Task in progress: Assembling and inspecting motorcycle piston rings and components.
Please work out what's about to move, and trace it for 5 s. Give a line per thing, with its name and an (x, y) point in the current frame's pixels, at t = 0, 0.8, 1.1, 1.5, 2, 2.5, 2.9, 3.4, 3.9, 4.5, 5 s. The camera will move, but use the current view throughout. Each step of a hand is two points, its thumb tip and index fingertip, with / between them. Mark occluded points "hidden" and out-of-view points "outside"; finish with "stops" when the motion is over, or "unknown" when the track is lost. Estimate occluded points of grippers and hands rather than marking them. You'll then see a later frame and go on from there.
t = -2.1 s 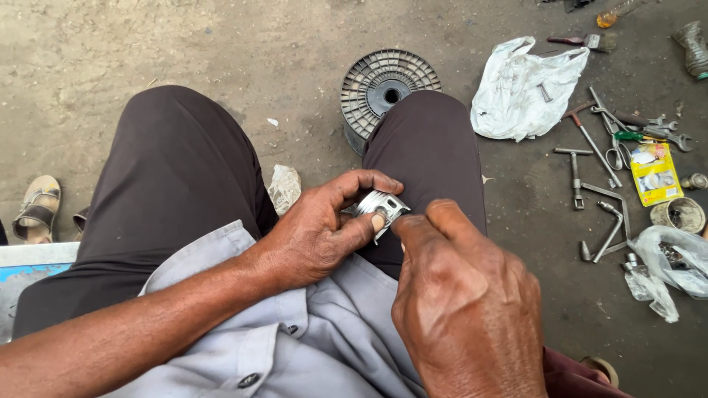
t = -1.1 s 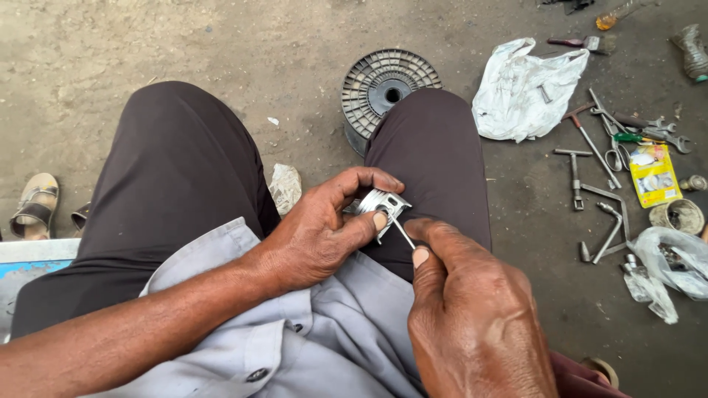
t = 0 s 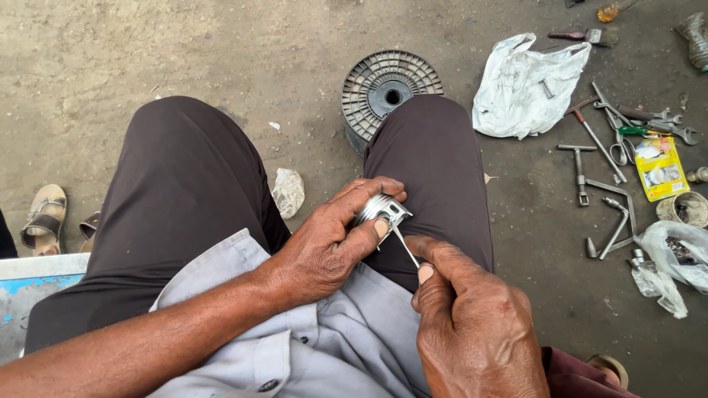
silver motorcycle piston: (384, 212) (378, 215) (377, 217) (380, 222) (383, 226) (379, 227) (375, 222) (378, 220) (378, 226) stops
red-handled flat screwdriver: (418, 265) (397, 250) (398, 260) (400, 272) (399, 274) (397, 274) hidden hidden hidden (392, 262) (395, 270)
left hand: (380, 224)/(399, 190) (371, 222)/(395, 199) (371, 224)/(394, 199) (376, 235)/(393, 200) (378, 240)/(395, 198) (380, 239)/(397, 207) (377, 239)/(395, 202) (381, 233)/(391, 198) (370, 239)/(383, 208) (371, 240)/(390, 202) (373, 246)/(392, 204)
right hand: (431, 274)/(416, 252) (412, 266)/(398, 248) (406, 274)/(395, 250) (413, 276)/(401, 262) (411, 281)/(401, 259) (403, 279)/(395, 242) (398, 276)/(389, 238) (399, 274)/(388, 229) (400, 271)/(378, 236) (398, 273)/(392, 247) (403, 280)/(394, 255)

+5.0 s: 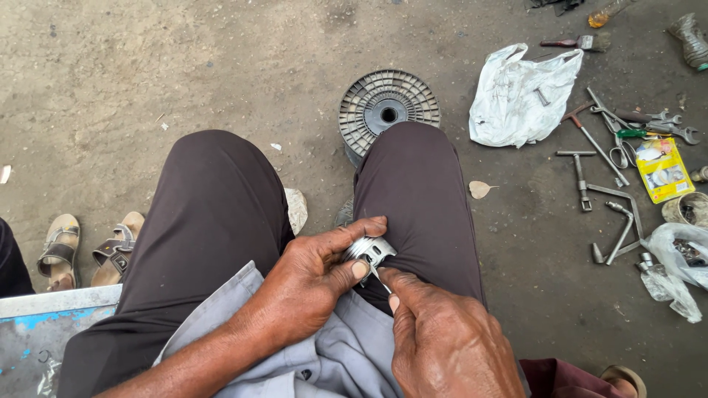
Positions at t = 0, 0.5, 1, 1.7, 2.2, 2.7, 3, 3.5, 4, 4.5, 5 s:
red-handled flat screwdriver: (389, 292) (392, 289) (384, 271) hidden hidden (404, 289) (395, 290) (398, 282) (386, 280) (396, 283) (405, 285)
left hand: (366, 270)/(383, 225) (372, 271)/(386, 226) (368, 273)/(384, 227) (372, 271)/(384, 230) (387, 282)/(381, 228) (363, 265)/(376, 225) (365, 270)/(382, 225) (365, 278)/(385, 229) (369, 278)/(389, 229) (360, 280)/(379, 234) (367, 284)/(381, 240)
right hand: (398, 303)/(388, 277) (401, 301)/(395, 276) (405, 303)/(402, 271) (392, 295)/(391, 279) (349, 282)/(362, 295) (412, 299)/(408, 280) (410, 301)/(404, 278) (412, 290)/(402, 269) (396, 289)/(391, 275) (391, 287)/(381, 269) (411, 297)/(406, 272)

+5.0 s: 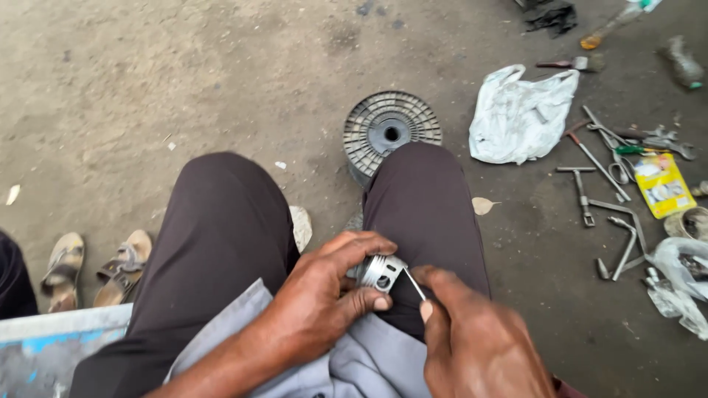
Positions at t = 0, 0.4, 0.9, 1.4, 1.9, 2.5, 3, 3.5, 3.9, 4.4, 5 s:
silver motorcycle piston: (381, 274) (368, 262) (373, 265) (376, 274) (378, 278) (379, 285) (378, 282) (384, 280) (390, 285) (382, 274) (378, 257)
red-handled flat screwdriver: (423, 296) (397, 296) (403, 286) (400, 302) (402, 305) (403, 308) (402, 305) (405, 305) (407, 304) (438, 325) (447, 325)
left hand: (386, 296)/(398, 251) (390, 296)/(389, 243) (398, 292)/(395, 235) (386, 296)/(401, 253) (393, 301)/(405, 263) (392, 309)/(406, 261) (399, 308)/(404, 260) (408, 306)/(411, 263) (406, 310)/(421, 266) (401, 303)/(407, 247) (400, 295)/(398, 230)
right hand: (429, 308)/(423, 282) (401, 295)/(406, 267) (415, 300)/(406, 268) (405, 309)/(399, 285) (414, 311)/(402, 289) (413, 317)/(405, 290) (407, 311)/(406, 283) (411, 304)/(409, 280) (417, 319)/(419, 292) (431, 335)/(429, 293) (432, 326)/(444, 290)

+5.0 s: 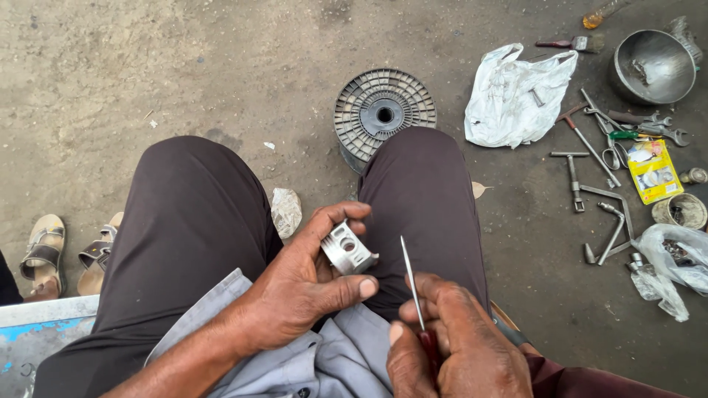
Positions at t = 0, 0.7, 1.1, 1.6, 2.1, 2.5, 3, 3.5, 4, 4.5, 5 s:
silver motorcycle piston: (348, 249) (326, 251) (317, 256) (300, 254) (291, 271) (285, 276) (284, 297) (285, 295) (266, 276) (285, 247) (279, 253)
red-handled flat screwdriver: (420, 320) (368, 327) (356, 330) (379, 334) (418, 310) (400, 309) (327, 346) (322, 333) (301, 307) (367, 293) (347, 315)
left hand: (370, 291)/(372, 220) (353, 281)/(341, 233) (346, 296)/(331, 241) (337, 271)/(304, 240) (294, 312)/(278, 232) (261, 318)/(299, 235) (236, 214)/(314, 273) (233, 240)/(321, 285) (222, 212)/(300, 262) (222, 218)/(305, 222) (329, 290)/(306, 231)
right hand: (405, 320)/(419, 283) (355, 325)/(365, 279) (346, 331)/(348, 285) (369, 324)/(373, 283) (405, 314)/(419, 282) (400, 312)/(407, 292) (326, 380)/(328, 354) (334, 355)/(348, 329) (310, 314)/(322, 301) (378, 306)/(380, 285) (357, 315)/(355, 285)

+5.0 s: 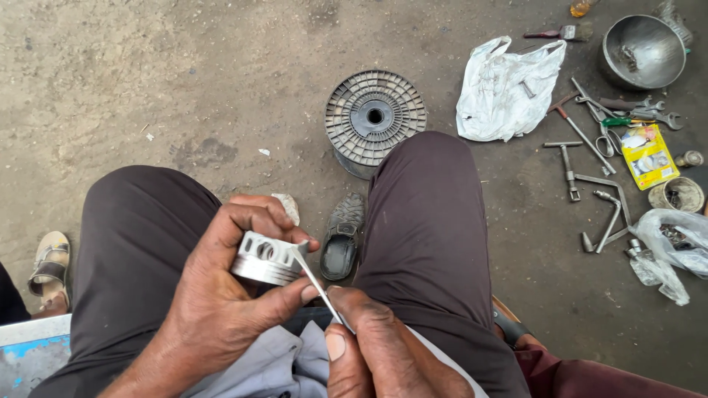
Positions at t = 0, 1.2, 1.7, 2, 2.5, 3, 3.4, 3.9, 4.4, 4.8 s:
silver motorcycle piston: (269, 260) (267, 266) (272, 261) (278, 251) (248, 244) (269, 309) (210, 329) (243, 327) (17, 372) outside
red-handled flat screwdriver: (337, 318) (309, 306) (317, 290) (318, 282) (343, 275) (356, 318) (294, 324) (314, 327) (26, 332) (38, 347)
left hand: (321, 294)/(294, 236) (318, 287)/(271, 243) (318, 279)/(277, 243) (326, 256)/(283, 234) (293, 262)/(258, 223) (271, 354)/(292, 227) outside/(78, 258) outside outside outside
right hand: (346, 317)/(344, 288) (324, 318)/(315, 289) (329, 303)/(315, 284) (330, 288)/(320, 280) (350, 289)/(335, 265) (314, 340)/(309, 296) (236, 369)/(238, 358) (254, 364)/(260, 356) (41, 390)/(70, 347) (52, 394)/(33, 353)

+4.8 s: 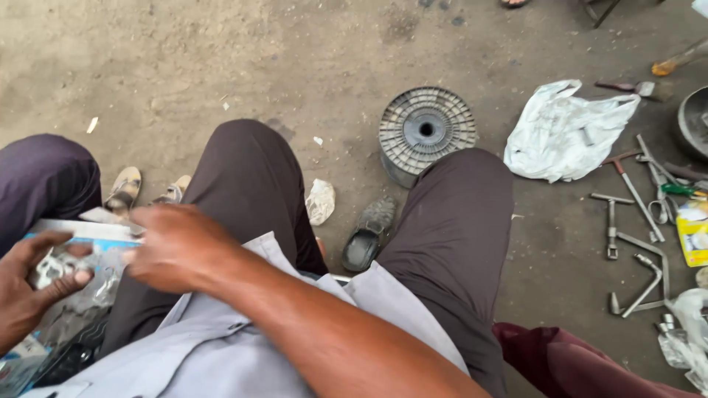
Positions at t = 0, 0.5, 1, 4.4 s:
silver motorcycle piston: (58, 271) (113, 267) (88, 234) hidden
red-handled flat screwdriver: (131, 226) (293, 233) (232, 176) hidden
left hand: (80, 274)/(78, 246) (124, 285)/(120, 252) (90, 191)/(106, 200) unknown
right hand: (133, 264)/(125, 231) (296, 247)/(280, 221) (249, 198)/(248, 174) (199, 228)/(219, 191)

